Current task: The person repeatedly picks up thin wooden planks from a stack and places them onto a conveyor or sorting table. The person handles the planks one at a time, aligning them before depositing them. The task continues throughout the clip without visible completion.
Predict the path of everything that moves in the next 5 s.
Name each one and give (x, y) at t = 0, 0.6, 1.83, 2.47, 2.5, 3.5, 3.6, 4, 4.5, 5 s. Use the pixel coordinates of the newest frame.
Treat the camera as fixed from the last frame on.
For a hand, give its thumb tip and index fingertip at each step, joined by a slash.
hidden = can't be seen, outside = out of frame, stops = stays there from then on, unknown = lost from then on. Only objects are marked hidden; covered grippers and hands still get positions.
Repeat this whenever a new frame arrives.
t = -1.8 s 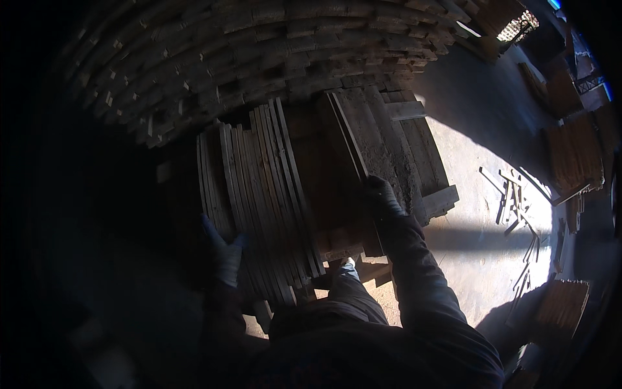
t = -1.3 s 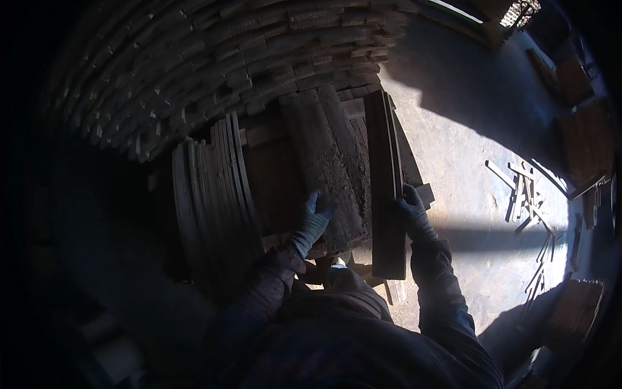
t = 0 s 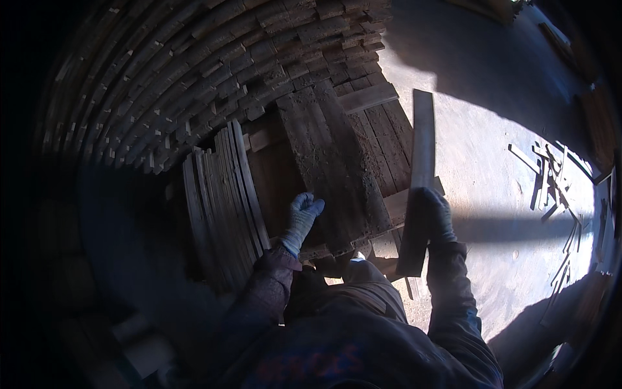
large bundle of wooden planks: (225, 204) (225, 204) (225, 204) (225, 204) (225, 204) (254, 210) (252, 210) (262, 214) (362, 298) outside
few thin wooden planks: (420, 183) (301, 181) (318, 177) (293, 191) (282, 196) hidden hidden hidden hidden hidden
few dusty wooden planks: (335, 165) (345, 158) (360, 159) (314, 173) (297, 180) hidden hidden hidden hidden hidden
left hand: (322, 201)/(317, 194) (314, 222)/(298, 196) (328, 194)/(329, 194) (303, 223)/(294, 212) (298, 225)/(286, 211) (210, 233)/(217, 229) (207, 232)/(215, 230) (213, 237)/(221, 236) (293, 292)/(302, 281) outside
right hand: (426, 192)/(420, 190) (371, 178)/(379, 163) (376, 200)/(388, 167) (329, 201)/(336, 169) (319, 206)/(329, 173) (285, 209)/(301, 188) (285, 206)/(296, 185) (281, 213)/(286, 189) outside/(397, 371) outside

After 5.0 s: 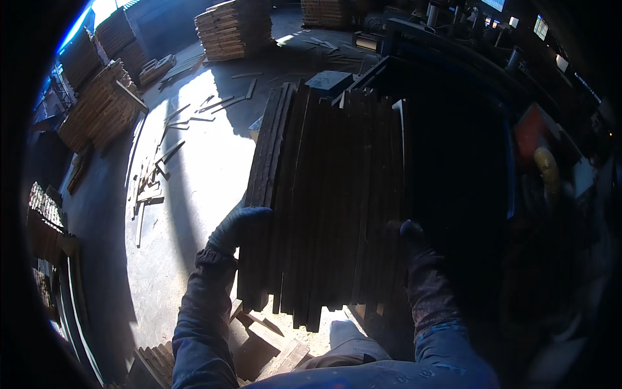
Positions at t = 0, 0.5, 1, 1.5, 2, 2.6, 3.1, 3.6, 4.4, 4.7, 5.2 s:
large bundle of wooden planks: (326, 199) (356, 176) hidden hidden hidden hidden hidden hidden hidden hidden hidden
small stack of wooden planks: hidden hidden hidden hidden hidden hidden hidden outside outside outside (135, 379)
left hand: (265, 216)/(269, 200) (318, 155)/(300, 141) (228, 371)/(212, 364) outside unknown
right hand: (392, 222)/(386, 213) (392, 185)/(407, 196) (273, 197)/(281, 166) outside outside outside outside outside outside outside (137, 371)/(132, 360)

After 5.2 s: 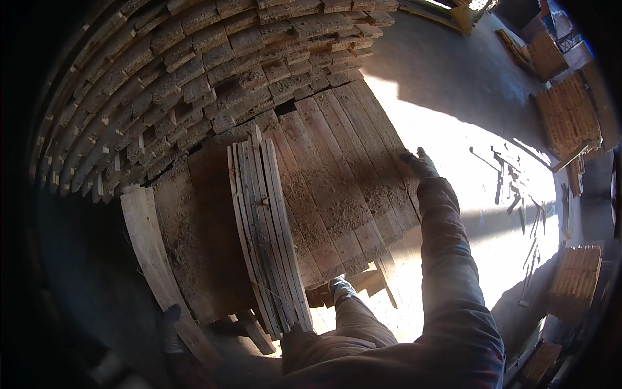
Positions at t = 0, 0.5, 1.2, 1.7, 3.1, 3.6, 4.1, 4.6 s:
large bundle of wooden planks: (266, 233) (266, 233) (266, 233) (240, 253) (267, 231) (261, 232) (263, 231) (271, 232)
small stack of wooden planks: (157, 267) (194, 248) (193, 258) hidden hidden hidden hidden hidden
small stack of wooden planks: (394, 146) (387, 148) (369, 186) (317, 225) (331, 220) (335, 209) (339, 201) hidden
left hand: (173, 304)/(174, 296) (217, 284)/(181, 268) (215, 294)/(176, 272) (239, 275)/(203, 253) (307, 254)/(300, 222) (326, 273)/(319, 254) (326, 263)/(322, 243) (225, 265)/(223, 262)
right hand: (402, 155)/(414, 150) (388, 167)/(381, 160) (371, 192)/(364, 172) (322, 236)/(313, 224) (418, 162)/(411, 163) (352, 195)/(347, 196) (340, 236)/(354, 202) (322, 251)/(330, 227)

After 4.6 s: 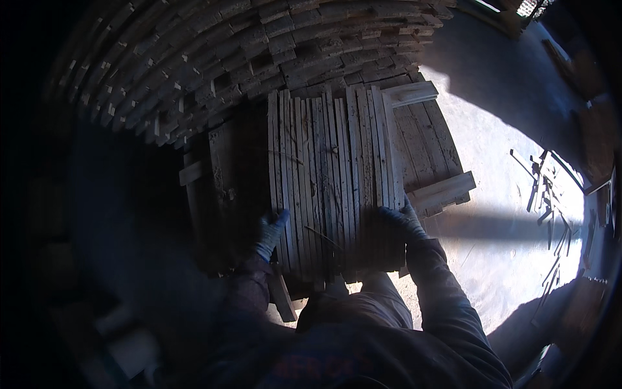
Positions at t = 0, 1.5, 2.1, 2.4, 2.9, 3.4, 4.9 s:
large bundle of wooden planks: (335, 183) outside outside outside hidden hidden outside
few thin wooden planks: hidden hidden hidden hidden (210, 218) (227, 195) outside
few thin wooden planks: hidden hidden hidden hidden (344, 172) (369, 148) outside
left hand: (282, 209)/(279, 208) outside outside outside (277, 241)/(250, 222) (223, 205)/(234, 203) outside
right hand: (381, 208)/(389, 188) outside outside outside (447, 377)/(468, 371) (382, 163)/(397, 150) outside

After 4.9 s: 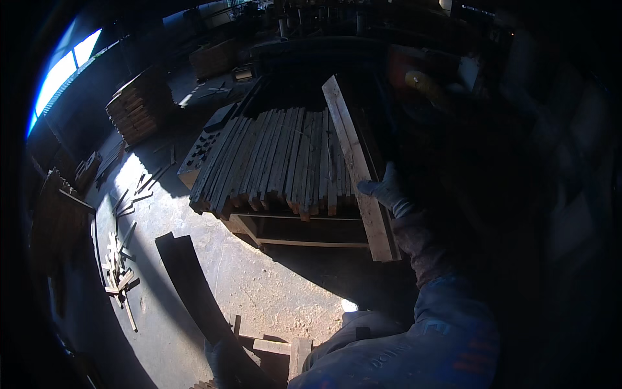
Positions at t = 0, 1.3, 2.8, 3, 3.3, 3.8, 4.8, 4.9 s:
large bundle of wooden planks: (321, 160) (321, 160) (347, 168) (331, 156) (331, 156) hidden hidden hidden
few thin wooden planks: (202, 306) (325, 161) hidden hidden hidden hidden hidden hidden
few thin wooden planks: (360, 167) (365, 152) hidden hidden hidden hidden hidden hidden
narrow wooden plank: hidden hidden (224, 163) (174, 198) (159, 268) (176, 285) (211, 351) (218, 386)
left hand: (223, 339)/(223, 328) (321, 193)/(319, 190) (231, 160)/(231, 162) (180, 192)/(179, 193) (157, 250)/(158, 254) (173, 276)/(172, 284) outside outside
right hand: (356, 183)/(377, 160) (357, 155)/(358, 160) (393, 159)/(403, 155) (339, 123)/(344, 118) (196, 158)/(203, 155) (165, 197)/(171, 196) (228, 337)/(210, 338) (232, 379)/(215, 380)

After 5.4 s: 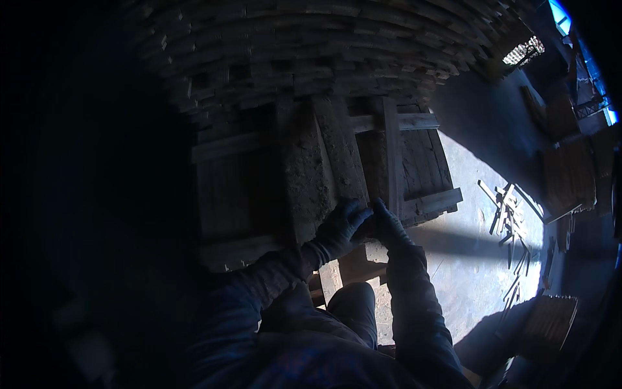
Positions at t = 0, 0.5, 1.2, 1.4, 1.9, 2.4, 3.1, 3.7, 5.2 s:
thin wooden strip: (345, 160) (526, 204) hidden hidden hidden hidden hidden hidden hidden
pale wooden plank: hidden (309, 165) (320, 184) (359, 170) (389, 171) (393, 166) (362, 166) hidden hidden
bunch of dusty wooden planks: hidden hidden hidden (328, 161) (296, 171) (326, 172) (351, 170) (396, 158) (413, 160)
wooden spacer slats: (423, 206) (423, 206) (423, 206) (423, 206) (423, 206) (423, 206) (423, 206) (425, 205) (457, 222)
left hand: (365, 238)/(371, 210) (342, 207)/(320, 179) (328, 217)/(322, 211) (369, 204)/(368, 197) (291, 197)/(277, 196) (318, 200)/(310, 198) (340, 198)/(334, 197) (396, 201)/(370, 167) (388, 207)/(365, 184)
right hand: (371, 204)/(361, 207) (538, 242)/(532, 236) (360, 221)/(350, 211) (365, 207)/(359, 196) (393, 195)/(392, 188) (380, 192)/(402, 173) (365, 191)/(365, 184) (401, 225)/(398, 200) (470, 227)/(470, 209)

